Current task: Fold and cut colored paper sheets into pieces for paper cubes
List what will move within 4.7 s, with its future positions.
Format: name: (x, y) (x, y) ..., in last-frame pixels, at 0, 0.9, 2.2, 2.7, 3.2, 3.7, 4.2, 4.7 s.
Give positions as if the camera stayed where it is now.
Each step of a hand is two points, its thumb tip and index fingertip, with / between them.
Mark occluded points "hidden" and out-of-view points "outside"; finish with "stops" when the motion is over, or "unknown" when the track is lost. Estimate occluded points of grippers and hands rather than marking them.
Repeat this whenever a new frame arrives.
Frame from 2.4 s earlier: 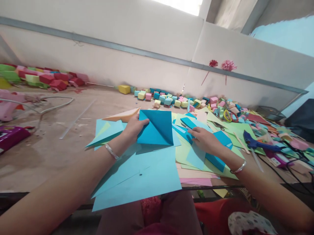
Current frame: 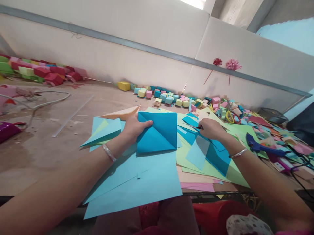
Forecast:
teal creased paper: (158, 132) (151, 106) (151, 127) (153, 130) (157, 134) stops
metal craft knife: (197, 127) (189, 119) (183, 124) (182, 138) (186, 140) (187, 144) stops
left hand: (155, 122)/(149, 117) (144, 103)/(139, 102) (148, 118)/(139, 115) (148, 123)/(136, 108) (164, 142)/(169, 135) (166, 146)/(173, 138) stops
right hand: (202, 129)/(200, 130) (193, 124)/(191, 121) (189, 128)/(187, 128) (186, 139)/(184, 138) (190, 142)/(182, 140) (193, 147)/(181, 145) (193, 148)/(182, 146) (191, 148)/(180, 148)

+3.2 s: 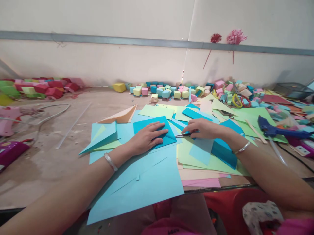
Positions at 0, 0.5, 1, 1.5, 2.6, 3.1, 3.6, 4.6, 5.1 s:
metal craft knife: (185, 135) (186, 140) (186, 140) (185, 141) (177, 138) (172, 142) (172, 142) (168, 146) (164, 149)
left hand: (163, 140)/(168, 131) (165, 144)/(172, 135) (165, 144)/(172, 135) (165, 144)/(172, 135) (160, 139)/(167, 131) (164, 139)/(167, 134) (153, 150)/(162, 135) unknown
right hand: (191, 136)/(182, 134) (194, 142)/(182, 140) (195, 142)/(183, 141) (193, 142)/(180, 143) (185, 137)/(177, 140) (179, 143)/(171, 144) (180, 142)/(172, 144) (177, 146)/(167, 148) (175, 148)/(164, 152)

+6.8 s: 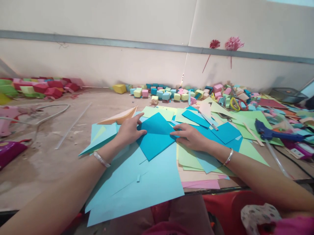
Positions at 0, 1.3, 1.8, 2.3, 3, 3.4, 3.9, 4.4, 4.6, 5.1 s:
teal creased paper: (156, 136) (140, 104) (137, 101) (156, 113) hidden hidden (127, 117) stops
teal cut paper half: hidden (193, 96) (175, 109) (181, 110) hidden hidden hidden hidden hidden hidden
small light blue paper offcut: (208, 160) (208, 160) (208, 160) (208, 160) (200, 150) (192, 128) (200, 143) (203, 151) stops
light blue paper rectangle: (157, 142) (157, 142) (157, 142) (157, 142) (157, 142) (157, 142) (160, 139) (165, 144) (166, 142) (169, 125)
left hand: (146, 131)/(144, 114) (130, 116)/(124, 107) (128, 114)/(121, 105) (149, 120)/(145, 109) unknown
right hand: (176, 139)/(170, 136) (199, 111)/(204, 108) (188, 120)/(188, 116) (185, 124)/(181, 117) (196, 138)/(193, 134) (197, 123)/(189, 111) (190, 124)/(187, 122) (181, 130)/(176, 126) (180, 132)/(182, 138) (185, 121)/(189, 127)

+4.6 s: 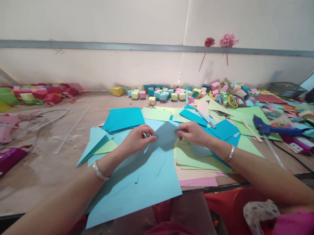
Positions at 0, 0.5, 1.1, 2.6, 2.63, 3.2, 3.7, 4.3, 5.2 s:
light blue paper rectangle: (162, 142) (164, 126) (160, 132) (165, 132) (165, 132) (168, 134) (168, 135) (167, 139) (170, 137)
left hand: (158, 137)/(153, 139) (156, 132)/(151, 133) (156, 133)/(152, 129) (155, 133)/(152, 131) (155, 133)/(152, 131) (156, 136)/(154, 134) stops
right hand: (176, 132)/(179, 138) (180, 120)/(185, 126) (173, 129)/(177, 129) (178, 122)/(181, 126) (178, 122)/(181, 126) (180, 119)/(185, 126) (180, 121)/(190, 126) (178, 124)/(187, 128) (181, 117)/(182, 122)

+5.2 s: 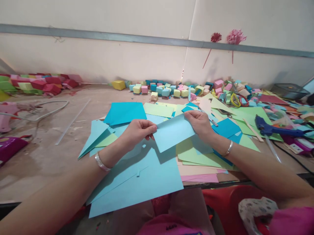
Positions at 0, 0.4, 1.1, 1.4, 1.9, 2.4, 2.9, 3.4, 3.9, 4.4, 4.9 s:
light blue paper rectangle: (173, 133) (170, 128) (167, 142) (167, 141) (166, 142) stops
left hand: (160, 128)/(157, 131) (156, 124)/(152, 127) (157, 132)/(156, 135) (155, 135)/(155, 134) (151, 135)/(155, 139) (150, 136)/(154, 142) (150, 137)/(153, 142) (150, 135)/(157, 140) (155, 134)/(157, 137) stops
right hand: (184, 113)/(184, 118) (183, 116)/(186, 119) (179, 136)/(179, 134) (178, 135)/(179, 136) (180, 132)/(182, 138) (178, 137)/(184, 142) (178, 136)/(183, 141) (178, 136)/(183, 141) (179, 133)/(180, 137) (179, 132)/(182, 138) (176, 134)/(180, 140)

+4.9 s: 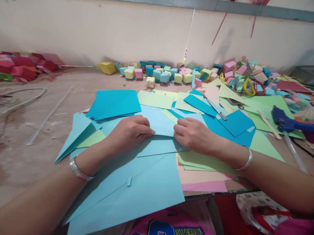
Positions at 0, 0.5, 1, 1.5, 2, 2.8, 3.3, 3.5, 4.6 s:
light blue paper rectangle: (162, 143) (164, 141) (164, 140) (164, 141) (165, 143) (165, 143) (170, 142) (168, 144) (165, 143)
left hand: (152, 132)/(155, 136) (154, 136)/(153, 135) (142, 132)/(149, 140) (140, 136)/(146, 144) (140, 137)/(146, 144) (135, 138)/(141, 146) (164, 152)/(168, 139) (164, 152)/(163, 140) (145, 139)/(133, 147)
right hand: (177, 131)/(182, 138) (178, 136)/(177, 136) (179, 138)/(187, 145) (181, 140)/(189, 145) (183, 143)/(190, 149) (187, 148)/(192, 153) (182, 142)/(182, 147) (179, 142)/(171, 139) (194, 145)/(194, 151)

